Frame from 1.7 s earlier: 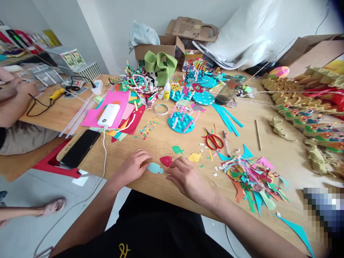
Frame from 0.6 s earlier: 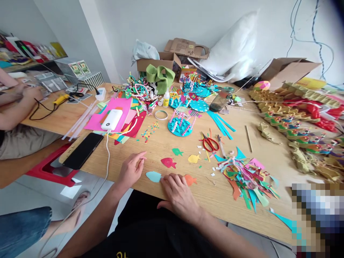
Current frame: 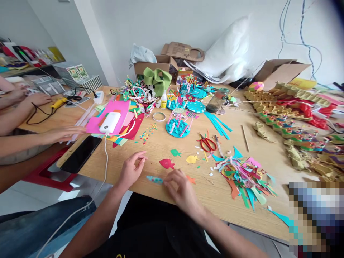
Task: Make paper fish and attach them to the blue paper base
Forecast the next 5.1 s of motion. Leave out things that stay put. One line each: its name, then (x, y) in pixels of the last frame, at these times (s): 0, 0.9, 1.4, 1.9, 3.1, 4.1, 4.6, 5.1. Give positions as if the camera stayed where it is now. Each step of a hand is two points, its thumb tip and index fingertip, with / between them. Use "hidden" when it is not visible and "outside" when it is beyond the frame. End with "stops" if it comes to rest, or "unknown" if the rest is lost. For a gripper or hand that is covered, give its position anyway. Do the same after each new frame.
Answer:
light blue paper fish: (155, 179) (175, 136) (180, 116) (177, 121) (172, 123) stops
left hand: (144, 159)/(147, 152) (170, 130)/(169, 124) (174, 115)/(170, 111) (163, 115)/(167, 114) (172, 125)/(173, 118) (175, 127)/(176, 122) stops
right hand: (166, 182)/(165, 186) (181, 137)/(182, 141) (184, 122)/(187, 125) (182, 124)/(181, 125) (180, 124)/(178, 125) (179, 124)/(178, 125) stops

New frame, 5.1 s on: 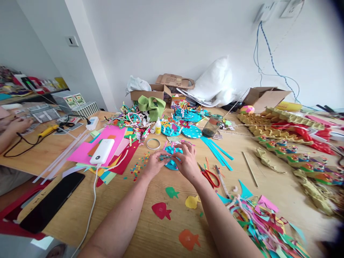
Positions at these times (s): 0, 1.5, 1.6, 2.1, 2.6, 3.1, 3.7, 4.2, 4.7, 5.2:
orange paper fish: (189, 239) (189, 239) (189, 239) (189, 239) (189, 239) (189, 239) (189, 239) (189, 239) (187, 241) outside
left hand: (170, 159)/(170, 155) (170, 159)/(167, 149) (170, 159)/(167, 149) (170, 159)/(167, 148) (169, 159)/(167, 147) (171, 159)/(166, 145) (168, 158)/(163, 143) (152, 147)/(149, 137) (144, 152)/(139, 141) (145, 157)/(139, 145)
right hand: (171, 157)/(171, 158) (169, 156)/(166, 156) (169, 156)/(167, 157) (169, 156)/(166, 157) (168, 156)/(166, 156) (184, 145)/(182, 144) (205, 139)/(202, 134) (198, 192)/(196, 191) outside/(191, 240) outside

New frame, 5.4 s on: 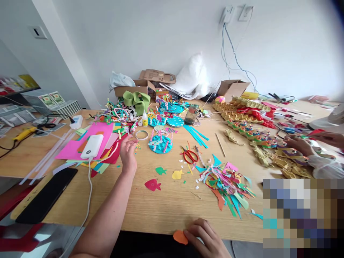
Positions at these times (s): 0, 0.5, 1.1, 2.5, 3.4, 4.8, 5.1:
orange paper fish: (181, 237) (172, 149) (169, 137) (168, 143) stops
left hand: (135, 143)/(131, 136) (154, 127)/(154, 123) (165, 135)/(167, 128) (166, 130)/(169, 127) (168, 145)/(172, 131) (166, 142)/(172, 131) (164, 142)/(172, 130)
right hand: (193, 243)/(183, 234) (176, 153)/(178, 159) (171, 139)/(173, 143) (173, 144)/(172, 145) (171, 143)/(171, 145) (168, 145)/(169, 141) (166, 147)/(166, 145)

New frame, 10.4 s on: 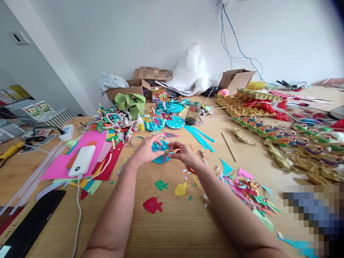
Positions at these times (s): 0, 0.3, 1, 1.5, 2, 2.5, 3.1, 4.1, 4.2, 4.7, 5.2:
red paper fish: (152, 205) (152, 205) (152, 205) (152, 205) (152, 205) (152, 205) (154, 204) (155, 187) (158, 185) (162, 183) (164, 171)
left hand: (162, 151)/(164, 133) (153, 138)/(151, 126) (149, 157)/(149, 138) (139, 180)/(141, 176) (145, 212)/(152, 204) (145, 208)/(150, 205) (145, 209)/(153, 200) (149, 191)/(149, 197) (152, 189)/(151, 195) (156, 185)/(158, 187) (159, 172)/(160, 175)
right hand: (167, 156)/(167, 147) (178, 143)/(177, 138) (212, 128)/(210, 124) (229, 130)/(230, 127) (238, 133)/(238, 131) (235, 133)/(233, 131) (237, 134)/(235, 133) (195, 149)/(194, 150) (176, 163)/(175, 163) (168, 178)/(169, 180) (168, 169)/(172, 172)

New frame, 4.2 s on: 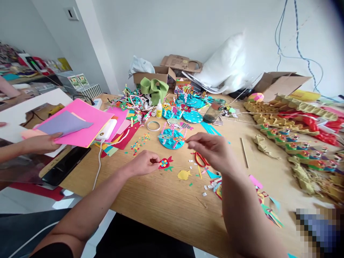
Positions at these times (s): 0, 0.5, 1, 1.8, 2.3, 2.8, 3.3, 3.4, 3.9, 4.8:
red paper fish: (165, 163) (170, 161) (174, 151) (161, 154) (158, 155) (158, 151) (159, 150) (159, 151) (159, 149) (167, 147)
yellow paper fish: (184, 175) (184, 175) (184, 175) (184, 175) (184, 175) (185, 175) (184, 161) (183, 162) (181, 158) (176, 151)
left hand: (159, 164)/(158, 169) (164, 161)/(165, 164) (170, 151)/(170, 154) (157, 152)/(155, 155) (154, 154)/(152, 157) (153, 152)/(153, 154) (154, 150)/(154, 152) (154, 150)/(155, 152) (153, 149)/(154, 151) (162, 149)/(163, 148)
right hand: (190, 143)/(187, 144) (176, 158)/(177, 160) (179, 149)/(182, 154) (186, 161)/(183, 160) (188, 181)/(183, 171) (190, 176)/(186, 172) (191, 164)/(188, 165) (192, 166)/(186, 166) (190, 164)/(185, 164) (182, 156)/(177, 157)

